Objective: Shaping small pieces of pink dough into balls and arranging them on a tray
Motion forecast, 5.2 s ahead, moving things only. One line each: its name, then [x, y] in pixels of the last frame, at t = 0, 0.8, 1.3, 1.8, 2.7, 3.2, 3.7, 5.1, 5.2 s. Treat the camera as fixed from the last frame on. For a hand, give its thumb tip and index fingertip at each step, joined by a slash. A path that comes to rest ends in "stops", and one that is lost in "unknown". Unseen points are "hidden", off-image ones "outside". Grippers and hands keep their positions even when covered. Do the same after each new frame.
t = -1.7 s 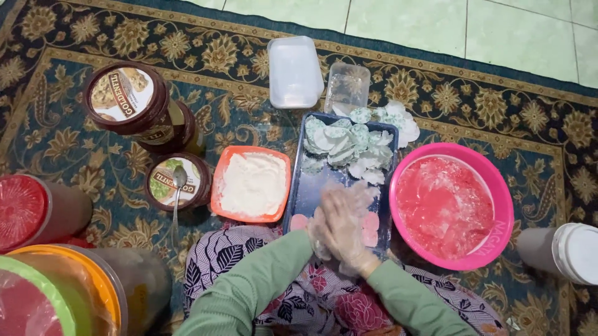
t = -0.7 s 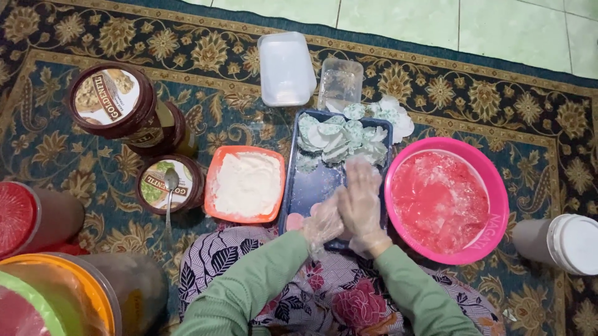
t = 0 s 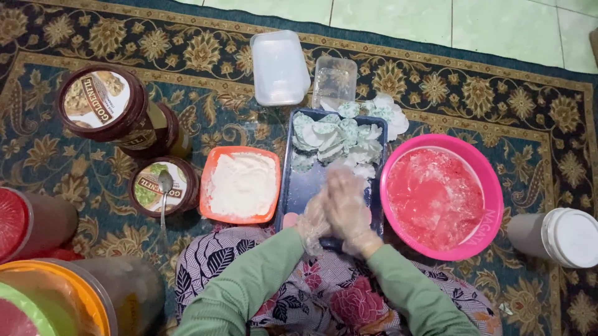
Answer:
left hand: [343, 185]/[344, 170] [304, 200]/[299, 199] [303, 200]/[301, 198] [307, 204]/[301, 202] [331, 210]/[323, 201] [327, 202]/[322, 192] [327, 203]/[324, 194] [326, 205]/[320, 196] [325, 204]/[318, 196]
right hand: [320, 201]/[327, 173] [366, 173]/[372, 145] [376, 168]/[380, 145] [446, 184]/[448, 171] [398, 198]/[400, 187] [435, 194]/[441, 184] [437, 210]/[449, 179] [424, 199]/[420, 184] [413, 203]/[415, 183]

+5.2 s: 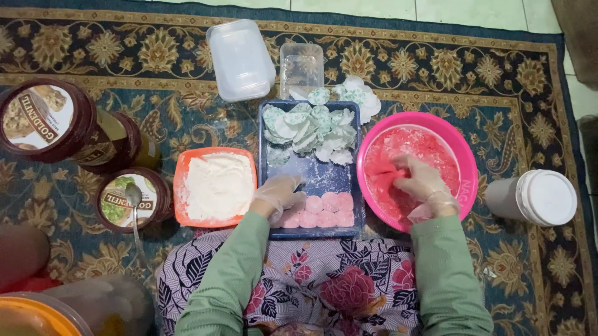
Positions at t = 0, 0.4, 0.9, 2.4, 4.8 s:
small piece of bright pink dough: [400, 174] [408, 165] [408, 178] [532, 145] [315, 202]
left hand: [306, 195]/[299, 187] [305, 196]/[300, 185] [305, 195]/[300, 184] [303, 194]/[302, 183] [331, 184]/[335, 203]
right hand: [392, 182]/[393, 162] [399, 177]/[398, 159] [401, 191]/[408, 196] [552, 151]/[566, 132] [346, 184]/[321, 162]

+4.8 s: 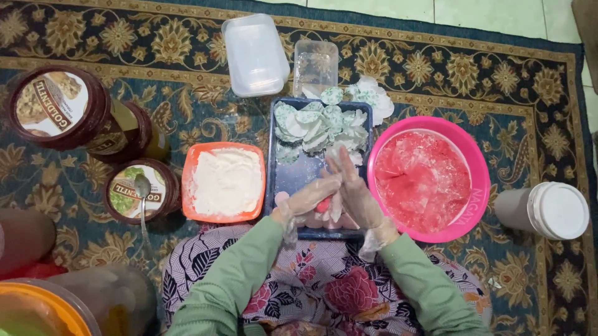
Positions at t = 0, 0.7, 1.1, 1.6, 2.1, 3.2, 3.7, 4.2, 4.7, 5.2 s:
small piece of bright pink dough: [323, 204] hidden hidden hidden [318, 181] [323, 168] [322, 167] [319, 167] [320, 172] [302, 149]
left hand: [341, 187]/[344, 206] [371, 235]/[368, 232] [372, 232]/[369, 223] [371, 231]/[365, 228] [313, 159]/[332, 160] [327, 172]/[332, 156] [309, 158]/[312, 154] [332, 174]/[328, 164] [330, 177]/[326, 170] [295, 146]/[299, 142]
right hand: [355, 187]/[331, 164] [390, 154]/[393, 141] [347, 162]/[353, 141] [325, 192]/[330, 157] [348, 162]/[351, 141] [318, 182]/[331, 157] [334, 174]/[339, 160] [323, 183]/[325, 165] [330, 184]/[333, 179] [400, 155]/[413, 158]

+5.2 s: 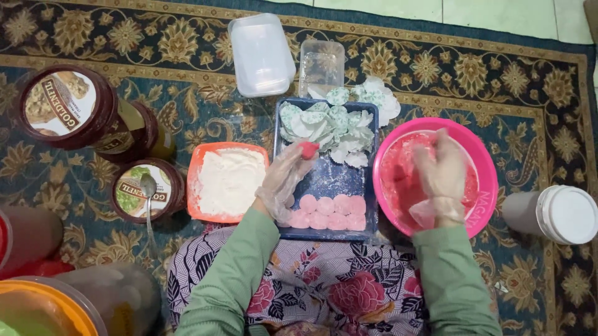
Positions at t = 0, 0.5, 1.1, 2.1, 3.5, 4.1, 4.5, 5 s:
small piece of bright pink dough: [308, 149] [329, 172] [342, 179] [328, 166] [340, 169] [339, 169] [337, 159] [340, 169]
left hand: [302, 146]/[306, 142] [325, 162]/[331, 160] [337, 176]/[337, 153] [335, 169]/[337, 156] [343, 173]/[349, 164] [333, 175]/[334, 159] [319, 152]/[332, 150] [340, 172]/[347, 160]
right hand: [408, 157]/[421, 160] [349, 182]/[356, 149] [334, 184]/[334, 166] [335, 183]/[348, 151] [333, 175]/[338, 162] [348, 162]/[349, 162] [365, 148]/[357, 146] [333, 181]/[349, 153]

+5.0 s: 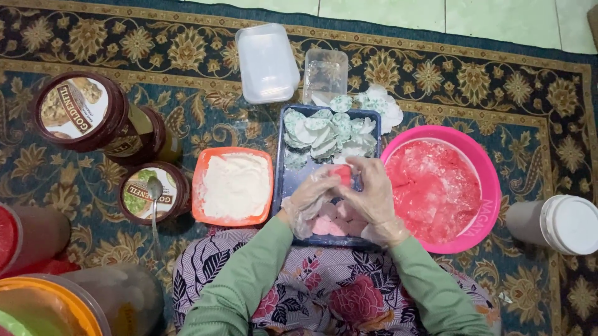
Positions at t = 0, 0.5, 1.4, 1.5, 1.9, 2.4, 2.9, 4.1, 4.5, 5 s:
left hand: [340, 178]/[348, 166] [348, 184]/[346, 175] [338, 167]/[345, 170] [347, 177]/[353, 175] [345, 178]/[346, 179] [329, 162]/[331, 162] [339, 167]/[349, 166] [322, 159]/[325, 160] [341, 172]/[347, 172] [341, 172]/[344, 174]
right hand: [334, 186]/[349, 160] [332, 188]/[336, 172] [345, 176]/[345, 164] [341, 182]/[340, 172] [335, 188]/[336, 172] [355, 169]/[359, 164] [337, 178]/[339, 171] [364, 163]/[370, 161] [340, 179]/[340, 171] [332, 189]/[338, 165]

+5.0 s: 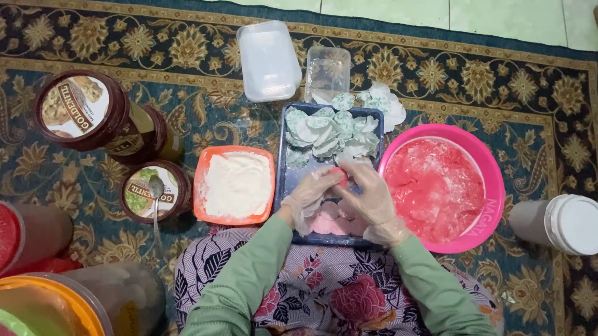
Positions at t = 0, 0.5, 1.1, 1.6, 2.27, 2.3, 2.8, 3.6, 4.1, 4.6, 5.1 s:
small piece of bright pink dough: [339, 175] [343, 172] [348, 159] [338, 171] [345, 168] [345, 167] [345, 172] [344, 177] [341, 176] [344, 166] [349, 161]
left hand: [342, 170]/[345, 172] [340, 167]/[339, 167] [333, 160]/[341, 155] [339, 167]/[343, 165] [336, 165]/[337, 162] [335, 164]/[336, 161] [340, 166]/[353, 163] [344, 172]/[350, 175] [347, 175]/[347, 174] [335, 164]/[336, 160] [337, 164]/[344, 159]
right hand: [333, 187]/[340, 163] [347, 178]/[350, 169] [370, 161]/[372, 144] [333, 186]/[342, 156] [354, 176]/[359, 164] [355, 174]/[362, 162] [349, 172]/[349, 163] [339, 184]/[340, 167] [338, 181]/[340, 173] [355, 173]/[359, 165] [365, 160]/[367, 146]

